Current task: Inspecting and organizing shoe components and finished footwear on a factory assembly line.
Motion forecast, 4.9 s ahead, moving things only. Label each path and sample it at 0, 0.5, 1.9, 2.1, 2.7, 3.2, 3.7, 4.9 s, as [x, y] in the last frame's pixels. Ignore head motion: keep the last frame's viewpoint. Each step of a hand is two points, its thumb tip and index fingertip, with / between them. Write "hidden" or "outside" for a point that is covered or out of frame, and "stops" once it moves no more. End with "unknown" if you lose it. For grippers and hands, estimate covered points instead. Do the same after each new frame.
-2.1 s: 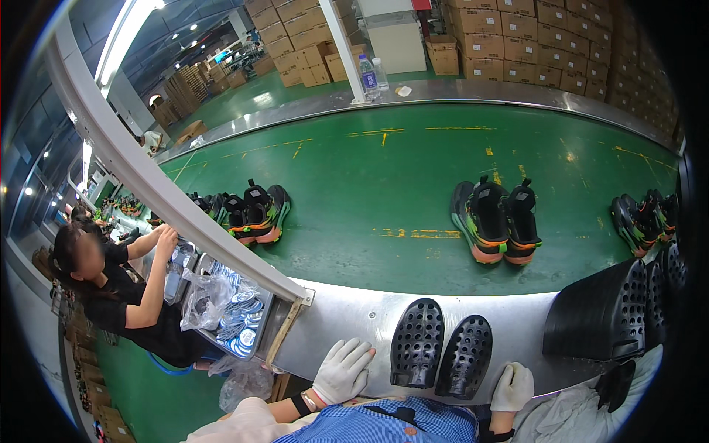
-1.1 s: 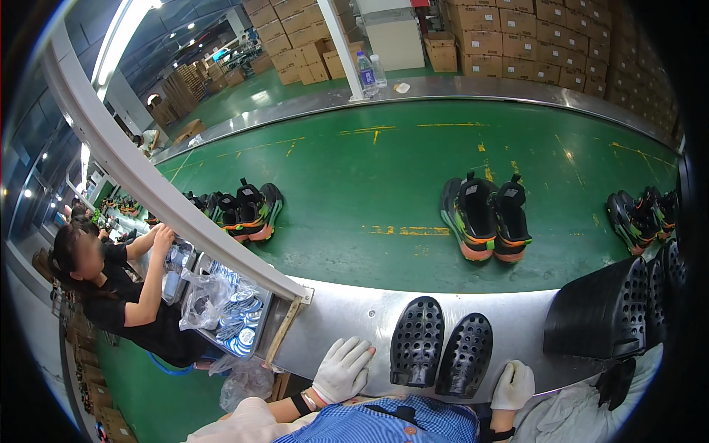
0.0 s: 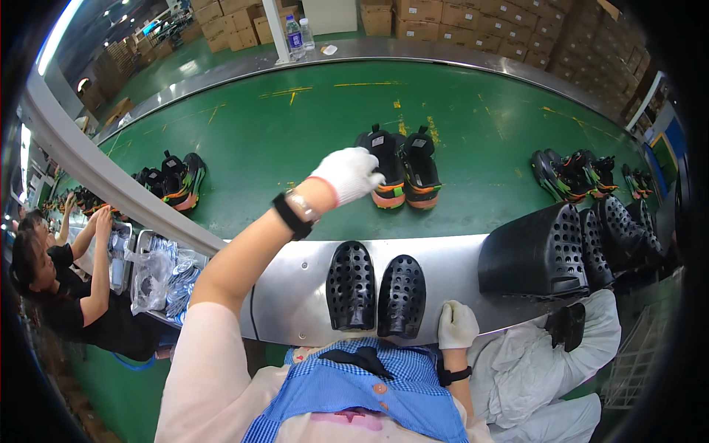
black sneaker with green and orange sole: [382, 166] [372, 166] [347, 165] [347, 165] [347, 165] [346, 170] [339, 167] [338, 170]
black perforated shoe insert: [351, 285] [351, 285] [380, 285] [383, 252] [371, 180] [385, 181] hidden hidden
left hand: [378, 181]/[365, 174] [393, 204]/[385, 198] [364, 197]/[368, 186] [342, 182]/[383, 183] [335, 144]/[344, 148] [370, 211]/[365, 200] [369, 210]/[362, 198] [357, 210]/[343, 204]
right hand: [447, 305]/[447, 305] [448, 309]/[447, 310] [381, 327]/[389, 292] [386, 293]/[388, 249] [355, 207]/[380, 207] [378, 184]/[389, 171] [350, 175]/[361, 174] [403, 257]/[413, 251]

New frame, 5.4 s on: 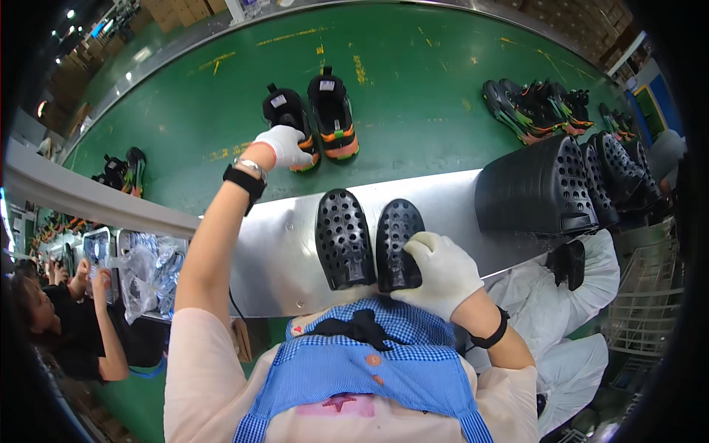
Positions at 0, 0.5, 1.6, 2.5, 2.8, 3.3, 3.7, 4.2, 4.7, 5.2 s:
black sneaker with green and orange sole: [290, 124] [256, 127] [256, 127] [256, 127] [256, 127] [256, 127] [256, 127] [256, 127] [265, 108] [255, 112]
black sneaker with green and orange sole: [332, 115] [342, 119] [340, 165] [328, 125] [322, 118] [319, 122] [314, 121] [318, 123] [307, 118] [291, 112]
black perforated shoe insert: [399, 244] [417, 212] [355, 115] hidden hidden hidden hidden hidden hidden hidden
left hand: [310, 158]/[296, 149] [361, 156]/[357, 148] [343, 110]/[351, 97] [349, 175]/[345, 166] [349, 172]/[345, 162] [359, 175]/[346, 170] [356, 177]/[341, 171] [346, 177]/[331, 171] [287, 147]/[277, 117] [268, 139]/[240, 108]
right hand: [398, 289]/[411, 253] [421, 264]/[441, 214] [361, 160]/[392, 144] [345, 135]/[358, 137] [335, 133]/[343, 131] [335, 136]/[339, 136] [323, 139]/[327, 134] [344, 145]/[357, 146] [465, 251]/[466, 254] [462, 247]/[462, 253]

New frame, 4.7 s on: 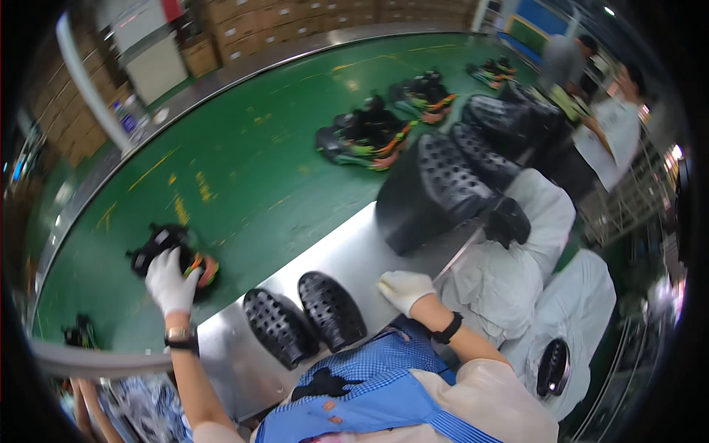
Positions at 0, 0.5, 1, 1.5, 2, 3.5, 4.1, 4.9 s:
black sneaker with green and orange sole: [153, 261] [152, 261] [174, 277] stops
left hand: [193, 274]/[173, 253] [180, 270]/[146, 253] [185, 314]/[165, 294] [240, 365]/[217, 343] [241, 360]/[220, 345] [239, 345]/[212, 320] [228, 337]/[209, 310] [279, 355]/[269, 330]
right hand: [378, 284]/[384, 284] [375, 281]/[380, 284] [376, 280]/[380, 283] [395, 272]/[396, 272] [491, 285]/[488, 286] [575, 382]/[577, 382] outside outside

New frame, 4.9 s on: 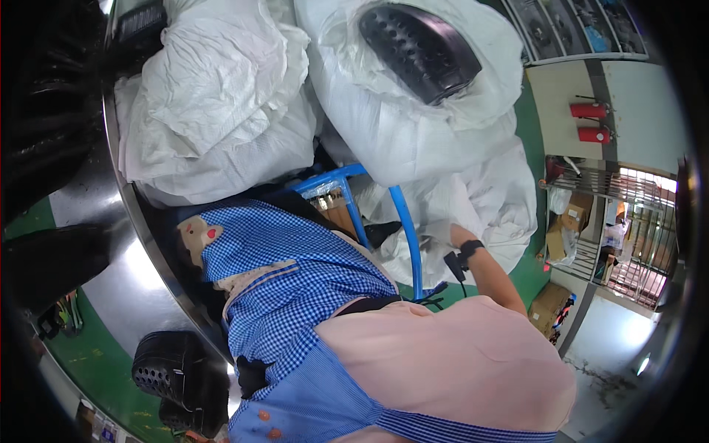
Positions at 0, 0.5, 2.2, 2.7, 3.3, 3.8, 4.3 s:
thick stack of black shoe inserts: hidden hidden hidden [479, 209] [379, 248] outside outside
left hand: [243, 352]/[219, 352] [238, 383]/[220, 388] [209, 417]/[203, 414] [197, 348]/[192, 344] [213, 407]/[202, 403] unknown
right hand: [427, 225]/[423, 232] [410, 224]/[412, 224] [424, 215]/[427, 206] [501, 202]/[490, 175] [412, 120]/[361, 115] [84, 389]/[89, 390] [134, 408]/[125, 396]

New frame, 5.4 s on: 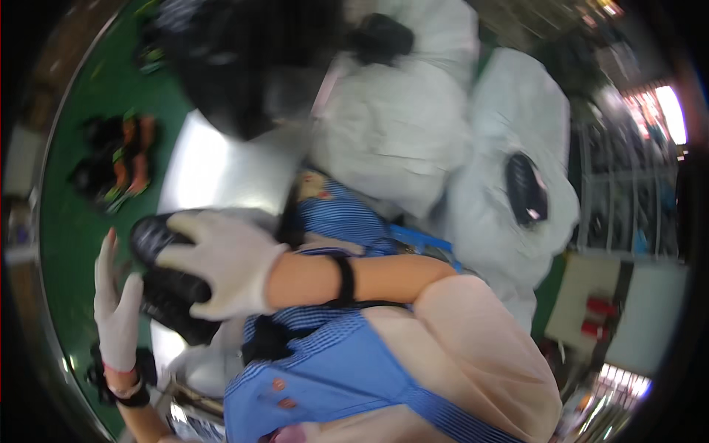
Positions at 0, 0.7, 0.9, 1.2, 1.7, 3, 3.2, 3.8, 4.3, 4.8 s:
black sneaker with green and orange sole: [109, 181] [109, 181] [109, 181] [109, 181] [109, 181] [120, 212] [119, 213] [127, 218] [123, 216] [122, 225]
black perforated shoe insert: [177, 305] [177, 305] [183, 306] [176, 307] [112, 347] [112, 206] hidden hidden hidden hidden
short stack of black shoe inserts: [166, 244] [125, 228] stops
left hand: [128, 279]/[116, 239] [168, 312]/[155, 297] [172, 314]/[164, 295] [171, 331]/[150, 308] [70, 346]/[74, 288] [141, 217]/[134, 209] [139, 213]/[134, 208] [153, 222]/[153, 230] [150, 217]/[150, 225] [142, 230]/[140, 238]
right hand: [201, 305]/[171, 262] [204, 309]/[161, 290] [221, 331]/[183, 310] [222, 327]/[185, 305] [164, 371]/[106, 339] [106, 198]/[117, 182] [111, 212]/[119, 195] [122, 228]/[127, 207] [113, 216]/[115, 207] [117, 173]/[138, 133]

